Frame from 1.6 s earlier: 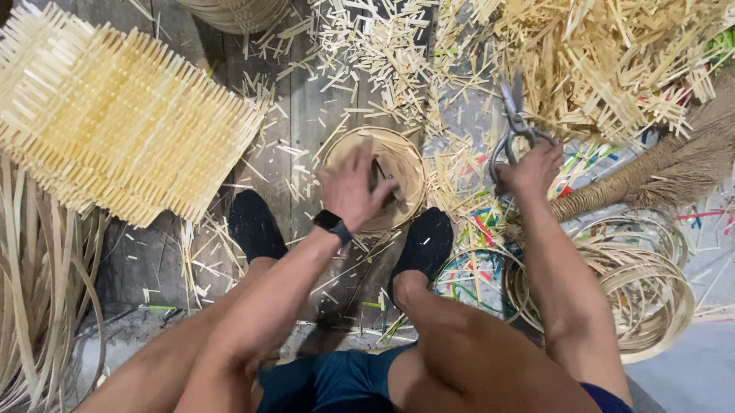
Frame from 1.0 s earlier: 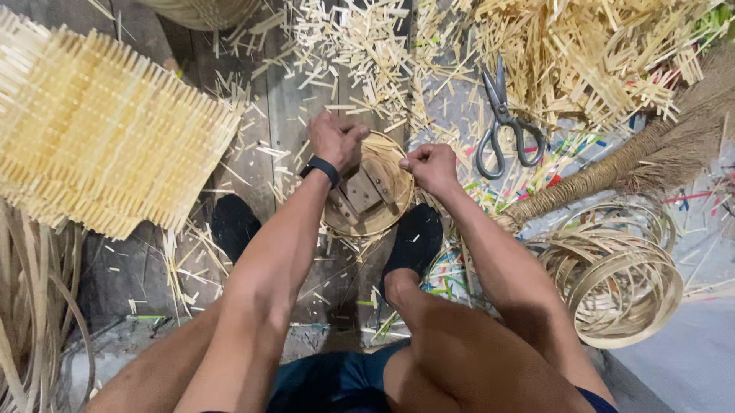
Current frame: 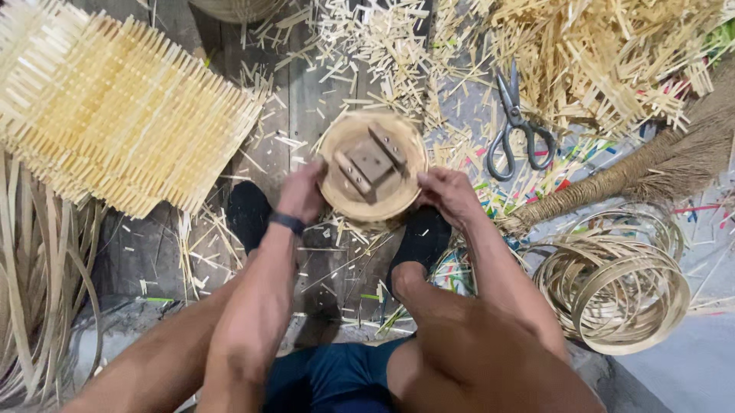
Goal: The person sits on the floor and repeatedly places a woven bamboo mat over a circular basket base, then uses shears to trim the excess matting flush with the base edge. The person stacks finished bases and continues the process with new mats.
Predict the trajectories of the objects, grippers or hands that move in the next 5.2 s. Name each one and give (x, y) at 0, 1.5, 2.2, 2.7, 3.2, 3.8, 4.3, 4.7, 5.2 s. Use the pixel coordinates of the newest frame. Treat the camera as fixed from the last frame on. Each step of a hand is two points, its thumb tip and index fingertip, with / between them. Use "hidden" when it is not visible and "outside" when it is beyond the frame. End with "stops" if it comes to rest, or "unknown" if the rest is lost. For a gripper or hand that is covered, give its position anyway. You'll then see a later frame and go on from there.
round wooden mold with handle: (371, 165) (450, 138) (496, 155) (498, 151) (498, 148) (485, 139) (374, 130) (364, 124) (364, 124)
round woven bamboo tray: (371, 165) (340, 135) (334, 117) outside outside outside outside outside hidden
woven bamboo mat: (155, 115) (155, 115) (155, 115) (155, 115) (155, 115) (155, 115) (155, 115) (120, 86) (106, 65)
left hand: (320, 163)/(329, 163) (279, 114)/(293, 147) (380, 157)/(383, 136) (261, 11)/(278, 8) outside (297, 51)/(287, 6) (299, 126)/(295, 104) (212, 131)/(209, 116) (143, 120)/(148, 93)
right hand: (418, 180)/(414, 180) (468, 152)/(468, 131) (474, 166)/(538, 133) (481, 161)/(542, 127) (477, 161)/(542, 126) (489, 150)/(535, 116) (417, 141)/(410, 142) (436, 144)/(423, 149) (439, 143)/(425, 149)

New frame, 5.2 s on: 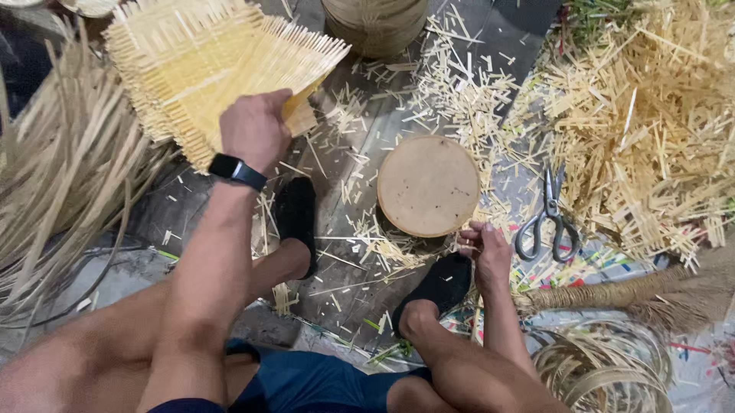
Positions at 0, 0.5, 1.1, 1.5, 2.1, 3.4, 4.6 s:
woven bamboo mat: (276, 69) (293, 69) (450, 188) (446, 194) (453, 182) stops
bamboo rim hoop: outside outside outside outside outside (510, 238) (450, 183)
left hand: (272, 116)/(286, 99) (265, 108)/(284, 91) (393, 191)/(387, 169) (386, 181)/(374, 169) (354, 147)/(335, 132) (458, 116)/(449, 146) (400, 161)/(396, 150)
right hand: (489, 225)/(471, 226) (496, 230)/(478, 229) (476, 217)/(480, 213) (478, 222)/(487, 218) (596, 392)/(609, 400) (630, 190)/(580, 191) (498, 198)/(506, 179)

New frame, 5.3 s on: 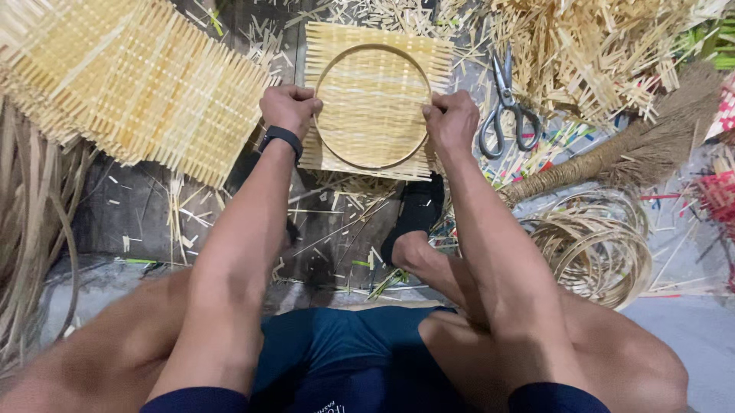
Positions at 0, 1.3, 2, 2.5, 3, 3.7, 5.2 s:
metal shears: (506, 106) (506, 106) (506, 106) (506, 106) (506, 106) (506, 106) (455, 142)
woven bamboo mat: (372, 101) (382, 106) (394, 96) (383, 113) (380, 123) (375, 122) (363, 125)
bamboo rim hoop: (373, 107) (380, 112) (385, 102) (384, 104) (381, 117) (377, 117) (368, 123)
left hand: (318, 102)/(310, 93) (379, 69)/(376, 47) (379, 50)/(377, 55) (380, 44)/(377, 57) (379, 56)/(370, 70) (372, 49)/(350, 80) (387, 159)/(376, 95)
right hand: (427, 107)/(432, 95) (378, 168)/(391, 100) (344, 167)/(345, 126) (400, 52)/(396, 51) (415, 62)/(416, 95) (412, 66)/(413, 91) (450, 162)/(471, 143)

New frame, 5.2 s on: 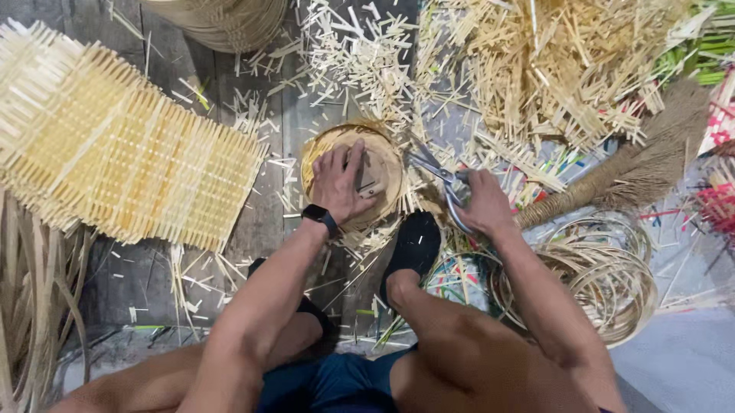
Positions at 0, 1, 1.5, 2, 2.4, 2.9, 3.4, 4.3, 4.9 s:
metal shears: (446, 179) (433, 159) (414, 159) stops
round wooden mold with handle: (358, 176) (359, 182) (358, 185) (359, 186) (361, 189) (354, 189) (357, 188) (348, 187) (356, 186)
left hand: (380, 201)/(362, 144) (373, 210)/(371, 150) (371, 217)/(383, 161) (370, 203)/(367, 148) (369, 210)/(367, 149) (358, 218)/(372, 161) (372, 220)/(344, 152) (370, 211)/(348, 150) (354, 214)/(374, 162)
right hand: (443, 198)/(464, 176) (441, 179)/(466, 164) (437, 178)/(448, 161) (438, 170)/(450, 156) (430, 171)/(445, 158) (430, 174)/(443, 162) (430, 173)/(452, 153) (440, 181)/(449, 158) (431, 173)/(448, 160)

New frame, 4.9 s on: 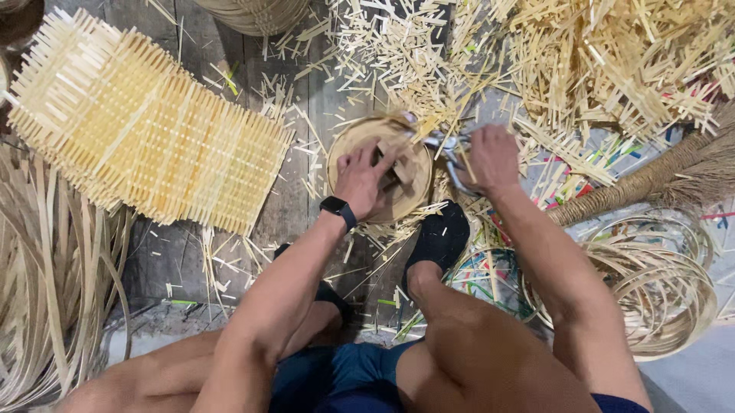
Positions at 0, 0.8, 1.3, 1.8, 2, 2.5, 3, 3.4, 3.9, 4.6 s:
metal shears: (446, 142) (440, 145) (456, 138) (455, 137) (431, 146) (523, 125) (514, 123) stops
left hand: (377, 197)/(399, 143) (395, 201)/(397, 155) (389, 207)/(405, 176) (390, 212)/(401, 192) (388, 216)/(396, 205) (359, 130)/(350, 118) (386, 129)/(383, 130) (341, 126)/(336, 121) (342, 157)/(335, 153) (361, 198)/(364, 200)
right hand: (460, 157)/(480, 143) (459, 153)/(476, 137) (462, 152)/(490, 142) (474, 158)/(489, 142) (450, 160)/(471, 139) (498, 156)/(537, 140) (430, 162)/(434, 167) (424, 180)/(439, 175) (427, 183)/(431, 186) (414, 190)/(415, 198)

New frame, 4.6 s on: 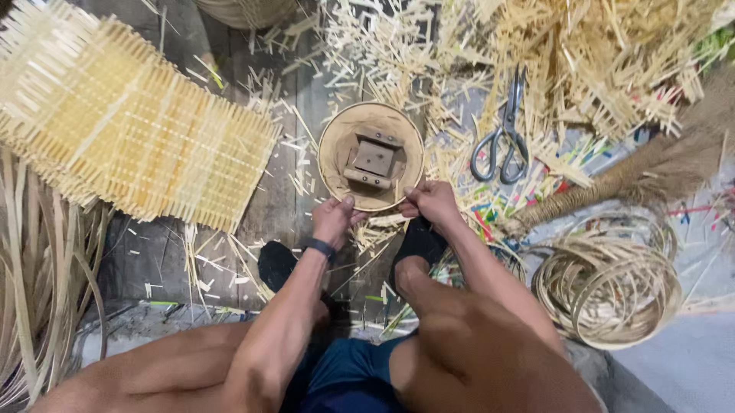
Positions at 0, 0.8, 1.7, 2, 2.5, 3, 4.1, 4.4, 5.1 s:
round wooden mold with handle: (371, 158) (393, 153) (468, 164) (461, 164) (453, 170) (415, 161) (367, 147) hidden hidden
woven bamboo mat: (371, 156) (390, 131) (379, 107) outside outside outside hidden hidden hidden
bamboo rim hoop: (371, 156) (390, 136) (379, 107) outside outside outside hidden hidden hidden
woven bamboo mat: (209, 158) (209, 158) (209, 158) (209, 158) (209, 158) (209, 158) (223, 114) (358, 159) (395, 146)
left hand: (351, 195)/(354, 197) (356, 136)/(365, 127) (347, 170)/(363, 153) outside outside (365, 133)/(356, 138) (238, 177)/(241, 164) (322, 169)/(305, 156) (331, 159)/(312, 148)
right hand: (404, 186)/(405, 195) (403, 170)/(415, 157) (488, 183)/(479, 168) (485, 180)/(473, 162) (475, 183)/(467, 164) (458, 171)/(426, 151) (431, 155)/(421, 156) (432, 158)/(426, 158) (453, 164)/(472, 153)

